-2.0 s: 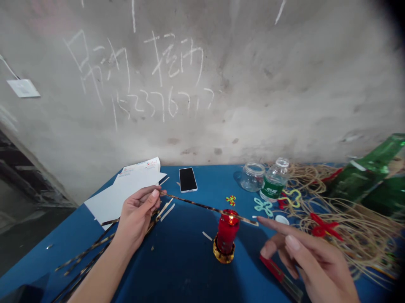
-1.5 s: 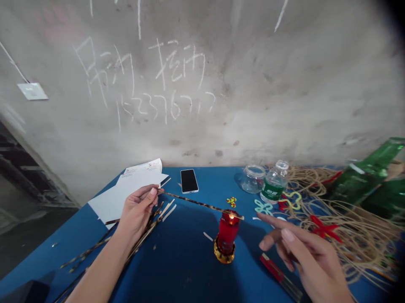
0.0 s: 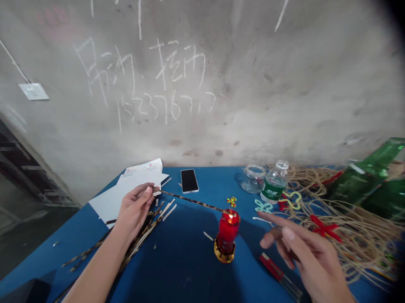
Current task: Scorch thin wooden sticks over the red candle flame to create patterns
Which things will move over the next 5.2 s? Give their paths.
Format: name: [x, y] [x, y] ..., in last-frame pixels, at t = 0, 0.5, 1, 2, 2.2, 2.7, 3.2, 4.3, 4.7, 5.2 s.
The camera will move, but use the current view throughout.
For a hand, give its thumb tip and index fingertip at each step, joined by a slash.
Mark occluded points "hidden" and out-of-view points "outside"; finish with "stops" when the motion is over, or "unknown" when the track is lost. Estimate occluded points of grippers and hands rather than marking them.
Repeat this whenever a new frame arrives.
scorched patterned wooden stick: [190, 200] [190, 200] [190, 201] [193, 202] [195, 202] [199, 203] [199, 203] [201, 205] [202, 205] [205, 207]
left hand: [155, 187]/[153, 184] [154, 187]/[152, 184] [154, 188]/[153, 185] [156, 188]/[155, 186] [157, 188]/[156, 186] [160, 189]/[158, 188] [159, 189]/[158, 187] [160, 190]/[159, 188] stops
right hand: [280, 228]/[261, 212] [279, 228]/[261, 212] [279, 228]/[261, 213] [287, 224]/[267, 210] stops

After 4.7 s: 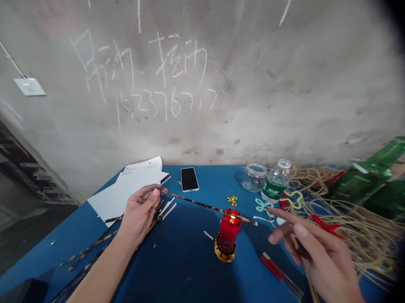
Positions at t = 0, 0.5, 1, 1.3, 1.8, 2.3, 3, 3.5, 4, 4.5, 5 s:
scorched patterned wooden stick: [203, 205] [206, 206] [207, 206] [209, 207] [211, 207] [213, 208] [214, 206] [213, 205] [208, 207] [196, 202] [191, 200]
left hand: [161, 189]/[160, 186] [162, 190]/[161, 187] [164, 190]/[163, 188] [164, 190]/[163, 189] [166, 191]/[165, 190] [167, 193]/[166, 191] [167, 191]/[166, 192] [166, 190]/[165, 191] [163, 189]/[163, 190] [157, 185]/[157, 183] [152, 185]/[151, 182]
right hand: [292, 221]/[272, 209] [289, 222]/[270, 208] [294, 220]/[271, 209] [299, 218]/[272, 208] [300, 217]/[273, 208] [299, 218]/[273, 208] [300, 218]/[274, 208] [299, 218]/[274, 208] [299, 218]/[273, 208] [299, 218]/[273, 207] [303, 220]/[275, 207]

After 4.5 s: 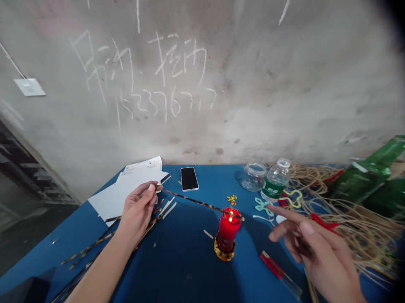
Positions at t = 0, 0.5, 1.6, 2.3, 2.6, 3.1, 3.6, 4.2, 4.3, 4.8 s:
scorched patterned wooden stick: [196, 201] [190, 200] [190, 198] [189, 198] [189, 198] [189, 202] [198, 202] [214, 205] [218, 207] [224, 211]
left hand: [157, 185]/[157, 183] [151, 184]/[151, 181] [153, 184]/[152, 182] [151, 183]/[151, 184] [151, 183]/[151, 184] [152, 184]/[152, 182] [158, 186]/[158, 185] [169, 192]/[167, 189] [171, 193]/[169, 190] [176, 196]/[175, 194]
right hand: [297, 217]/[272, 206] [301, 219]/[273, 206] [301, 218]/[273, 206] [300, 218]/[273, 206] [299, 217]/[273, 206] [299, 217]/[272, 206] [296, 217]/[271, 206] [321, 214]/[296, 196] [325, 212]/[300, 194] [334, 211]/[307, 191]

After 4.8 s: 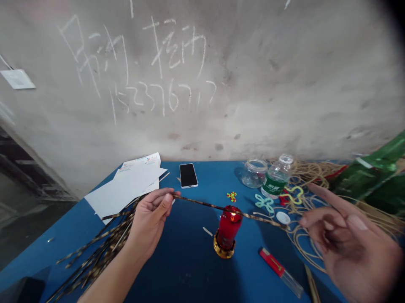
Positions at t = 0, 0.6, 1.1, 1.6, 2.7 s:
scorched patterned wooden stick: [224, 209] [224, 209] [224, 208] [226, 210] [216, 211]
left hand: [174, 194]/[173, 191] [174, 194]/[173, 191] [174, 194]/[172, 191] [175, 196]/[174, 192] [165, 190]/[164, 189]

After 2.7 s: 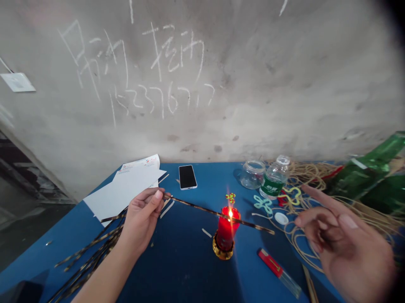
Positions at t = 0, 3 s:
scorched patterned wooden stick: [214, 212] [127, 225]
left hand: [163, 192]/[163, 191] [163, 206]/[160, 205]
right hand: [334, 209]/[306, 189] [275, 205]/[273, 191]

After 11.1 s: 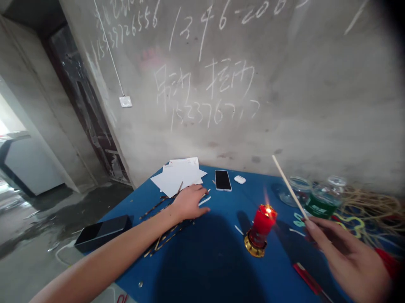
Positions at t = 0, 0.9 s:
plain pale wooden stick: [294, 194] [315, 216]
left hand: [208, 208]/[207, 195] [232, 204]/[241, 196]
right hand: [306, 224]/[305, 220] [350, 232]/[345, 224]

